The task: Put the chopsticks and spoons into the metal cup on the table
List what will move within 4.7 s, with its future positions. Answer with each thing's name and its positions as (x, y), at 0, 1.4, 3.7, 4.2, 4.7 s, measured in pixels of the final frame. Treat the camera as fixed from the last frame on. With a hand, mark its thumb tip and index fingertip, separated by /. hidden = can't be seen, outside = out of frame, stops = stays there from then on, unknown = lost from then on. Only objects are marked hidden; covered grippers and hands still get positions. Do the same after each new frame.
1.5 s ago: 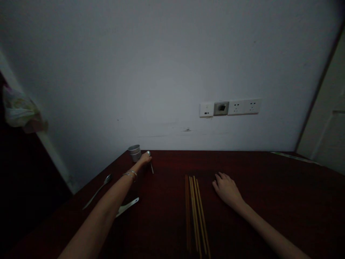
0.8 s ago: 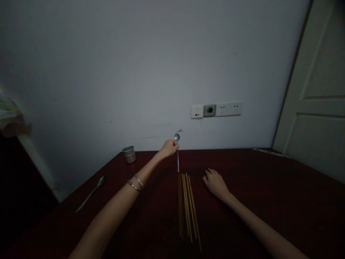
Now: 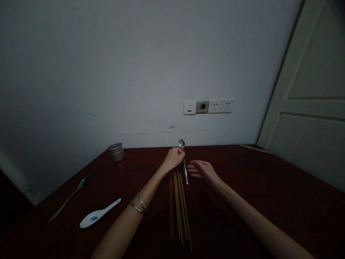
slim metal spoon with round bowl: (184, 163) (193, 173) (190, 199) stops
left hand: (184, 153)/(184, 157) (199, 163)/(199, 166) (170, 159)/(171, 166) stops
right hand: (194, 162)/(189, 164) (197, 153)/(200, 159) (182, 181)/(184, 176) stops

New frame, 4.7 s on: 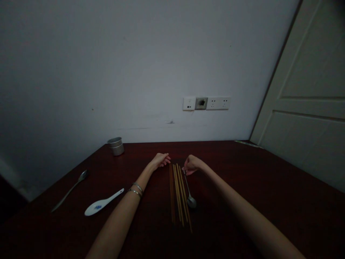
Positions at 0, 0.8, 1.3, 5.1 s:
metal spoon with oval bowl and curved handle: (72, 189) (72, 189) (72, 189) (84, 170)
left hand: (169, 153)/(170, 159) (169, 154)/(170, 160) (168, 154)/(170, 160) (90, 167)/(89, 169)
right hand: (181, 171)/(184, 169) (178, 174)/(179, 174) (180, 168)/(183, 171) (200, 165)/(200, 163)

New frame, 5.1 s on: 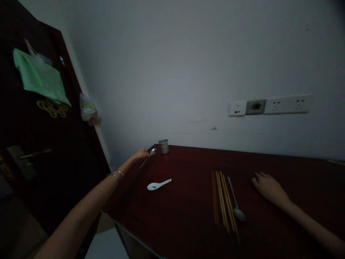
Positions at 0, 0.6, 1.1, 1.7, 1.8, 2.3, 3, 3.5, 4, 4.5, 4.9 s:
metal spoon with oval bowl and curved handle: (147, 158) (208, 148) (225, 151) (222, 146) (221, 146) (225, 146) (225, 151) (231, 160) (238, 167) (241, 180) (241, 188)
left hand: (150, 157)/(149, 158) (210, 147)/(209, 148) (229, 149)/(227, 151) (224, 144)/(222, 145) (224, 144)/(222, 144) (221, 143)/(220, 145) (230, 155)/(235, 153) (238, 156)/(239, 157) (241, 157)/(242, 159) (219, 151)/(219, 156) (210, 155)/(211, 159)
right hand: (253, 179)/(254, 177) (253, 177)/(254, 175) (253, 177)/(254, 174) (228, 157)/(225, 154) (223, 160)/(219, 158) (225, 158)/(225, 158) (238, 154)/(235, 158) (239, 147)/(242, 155) (238, 148)/(238, 145) (235, 160)/(236, 159) (234, 167)/(236, 166)

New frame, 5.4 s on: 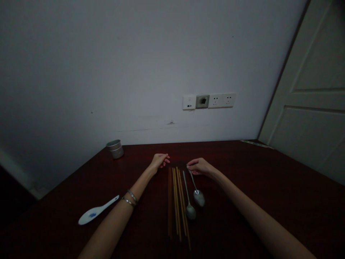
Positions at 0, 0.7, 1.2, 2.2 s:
right hand: (187, 168)/(188, 166) (186, 175)/(187, 173) (185, 175)/(190, 174) (191, 160)/(197, 166)

